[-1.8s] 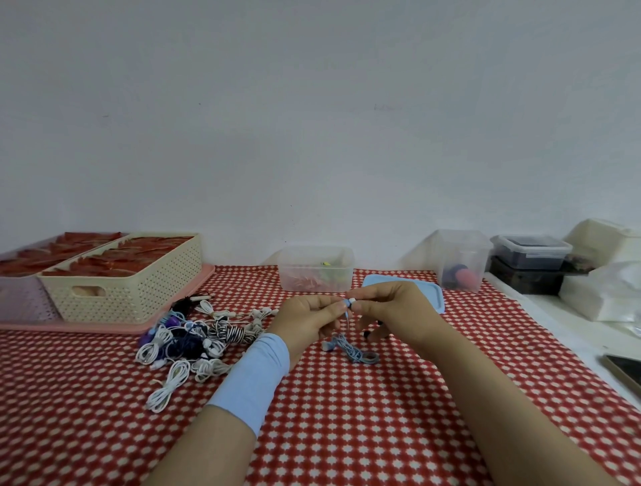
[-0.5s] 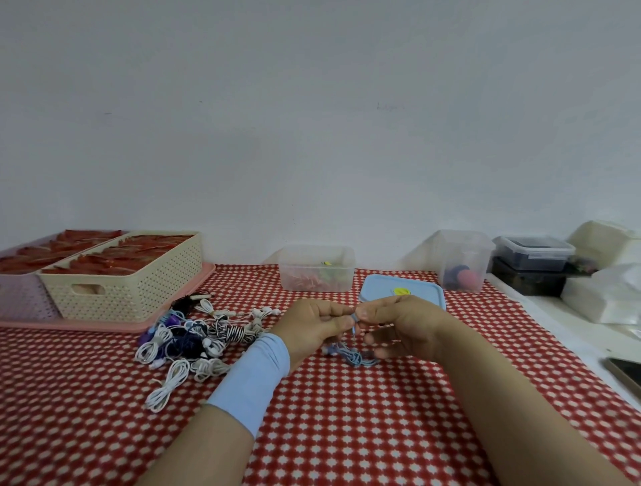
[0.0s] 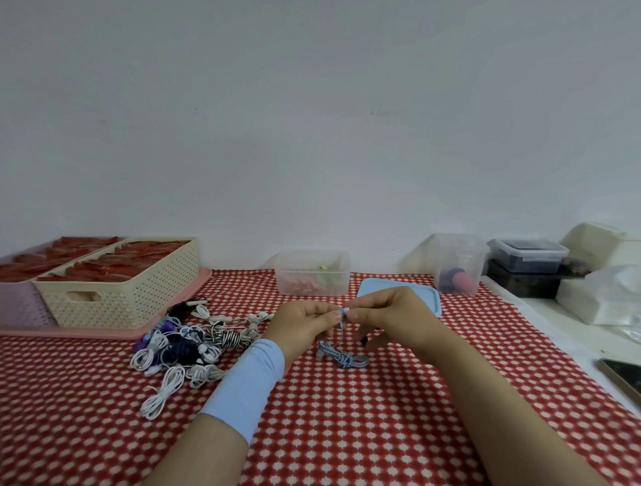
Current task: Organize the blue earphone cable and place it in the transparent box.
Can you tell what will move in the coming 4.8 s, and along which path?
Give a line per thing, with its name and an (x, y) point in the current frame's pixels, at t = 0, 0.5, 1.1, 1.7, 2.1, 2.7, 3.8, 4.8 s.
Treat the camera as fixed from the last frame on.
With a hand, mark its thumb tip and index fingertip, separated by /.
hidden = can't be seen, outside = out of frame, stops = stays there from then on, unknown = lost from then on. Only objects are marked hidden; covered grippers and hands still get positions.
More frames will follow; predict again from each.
left hand: (339, 312)/(342, 312) (342, 304)/(347, 296) (342, 312)/(353, 299) (342, 309)/(347, 305) (340, 308)/(342, 306) (339, 312)/(344, 306) (352, 305)/(351, 296) (340, 299)/(349, 299)
right hand: (347, 313)/(343, 309) (348, 300)/(344, 303) (344, 311)/(341, 322) (348, 313)/(342, 301) (347, 313)/(342, 307) (353, 307)/(345, 311) (346, 307)/(343, 310) (348, 295)/(343, 307)

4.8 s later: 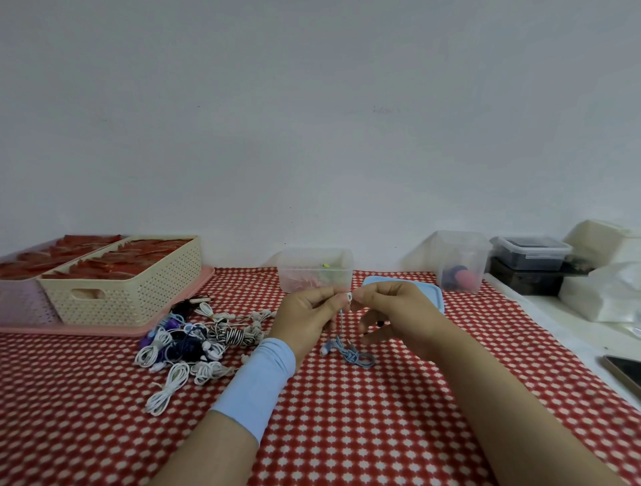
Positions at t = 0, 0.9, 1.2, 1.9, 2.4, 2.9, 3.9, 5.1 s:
blue earphone cable: (349, 352) (348, 352) (349, 352) (349, 354) (349, 355) (348, 355) (313, 306) (324, 245)
left hand: (344, 295)/(353, 296) (343, 294)/(354, 292) (342, 295)/(348, 289) (342, 299)/(348, 298) (343, 300)/(354, 302) (342, 303)/(351, 304) (312, 304)/(313, 297) (309, 244)/(310, 237)
right hand: (352, 292)/(347, 303) (349, 289)/(347, 296) (348, 296)/(340, 290) (349, 304)/(347, 296) (355, 298)/(342, 299) (349, 298)/(342, 300) (318, 325)/(317, 327) (322, 244)/(324, 241)

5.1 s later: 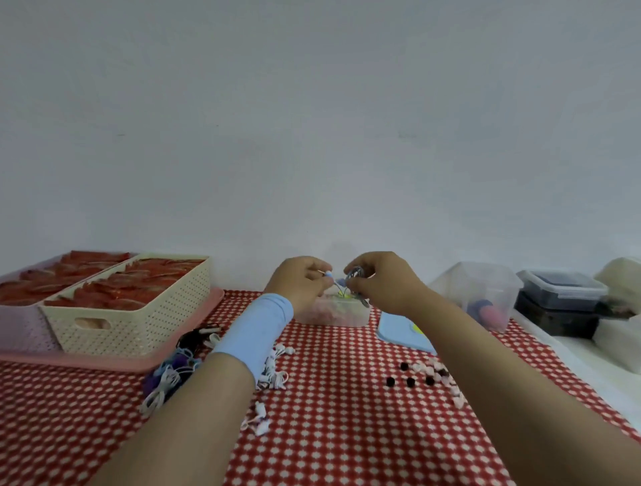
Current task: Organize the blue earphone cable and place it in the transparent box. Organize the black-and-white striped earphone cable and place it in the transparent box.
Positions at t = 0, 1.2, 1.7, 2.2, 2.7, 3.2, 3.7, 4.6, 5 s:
blue earphone cable: (346, 279) (314, 293) stops
black-and-white striped earphone cable: (246, 379) (246, 379) (255, 352) (297, 311) (284, 303) (308, 299) (318, 312) (352, 371) (357, 365)
left hand: (330, 278)/(331, 270) (255, 322)/(258, 328) (242, 360)/(246, 337) (294, 313)/(301, 296) (279, 294)/(281, 297) (293, 328)/(293, 300) (297, 358)/(292, 316) (350, 336)/(349, 337) (340, 377)/(350, 369)
right hand: (345, 279)/(346, 275) (271, 340)/(253, 336) (271, 360)/(267, 355) (303, 298)/(296, 315) (284, 306)/(282, 302) (315, 310)/(310, 294) (327, 318)/(322, 305) (389, 384)/(380, 380) (401, 364)/(391, 357)

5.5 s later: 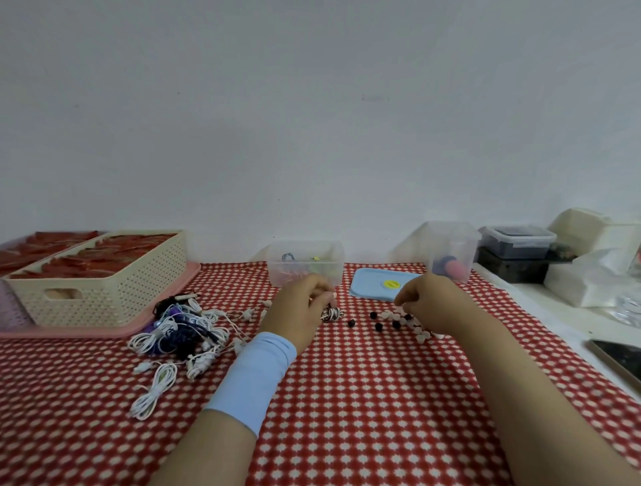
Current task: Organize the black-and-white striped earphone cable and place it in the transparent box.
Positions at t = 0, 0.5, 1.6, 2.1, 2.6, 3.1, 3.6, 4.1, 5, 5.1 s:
black-and-white striped earphone cable: (332, 315) (329, 318) (335, 332) (335, 335) (345, 340) (343, 344) (345, 348) (344, 341) stops
left hand: (327, 288)/(334, 289) (324, 289)/(328, 279) (334, 296)/(343, 292) (336, 300)/(344, 297) (337, 304)/(345, 305) (337, 308)/(344, 306) (341, 310)/(348, 309) (342, 306)/(344, 301) (338, 310)/(338, 300) (340, 311)/(341, 300)
right hand: (406, 303)/(393, 303) (375, 298)/(371, 302) (343, 288)/(333, 288) (342, 292)/(334, 293) (345, 292)/(338, 297) (346, 302)/(338, 303) (346, 305)/(343, 301) (349, 298)/(343, 296) (344, 307)/(339, 299) (346, 305)/(344, 296)

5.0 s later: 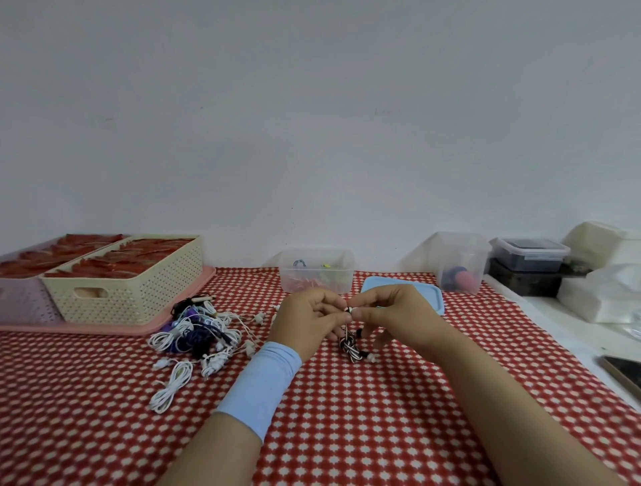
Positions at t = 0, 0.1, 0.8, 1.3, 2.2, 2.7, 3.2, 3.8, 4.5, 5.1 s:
left hand: (346, 316)/(347, 307) (348, 317)/(350, 307) (346, 313)/(351, 305) (348, 313)/(351, 307) (351, 313)/(355, 304) (350, 316)/(352, 299) (348, 311)/(349, 306) (342, 322)/(346, 299) (336, 323)/(334, 308) (324, 317)/(325, 314)
right hand: (353, 313)/(347, 306) (354, 312)/(353, 303) (358, 303)/(349, 308) (357, 304)/(348, 306) (353, 308)/(347, 307) (352, 308)/(351, 295) (354, 308)/(349, 301) (407, 302)/(398, 295) (401, 320)/(403, 324) (359, 301)/(356, 314)

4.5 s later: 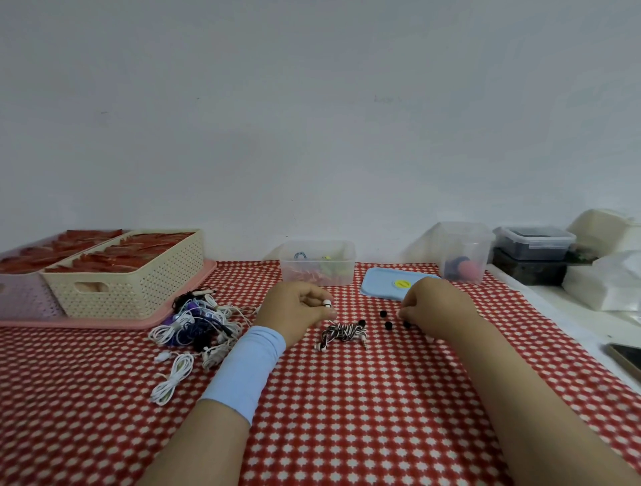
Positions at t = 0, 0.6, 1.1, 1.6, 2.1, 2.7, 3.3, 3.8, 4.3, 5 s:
left hand: (337, 314)/(335, 299) (325, 308)/(326, 305) (331, 294)/(346, 299) (339, 296)/(345, 290) (344, 294)/(354, 295) (346, 297)/(356, 310) (346, 292)/(354, 300) (352, 292)/(362, 304) (352, 302)/(362, 313) (352, 300)/(362, 310)
right hand: (403, 311)/(405, 314) (360, 292)/(357, 305) (357, 291)/(353, 300) (359, 282)/(352, 286) (355, 289)/(342, 290) (352, 289)/(344, 291) (355, 291)/(347, 295) (358, 295)/(346, 297) (357, 304)/(346, 306) (359, 302)/(347, 301)

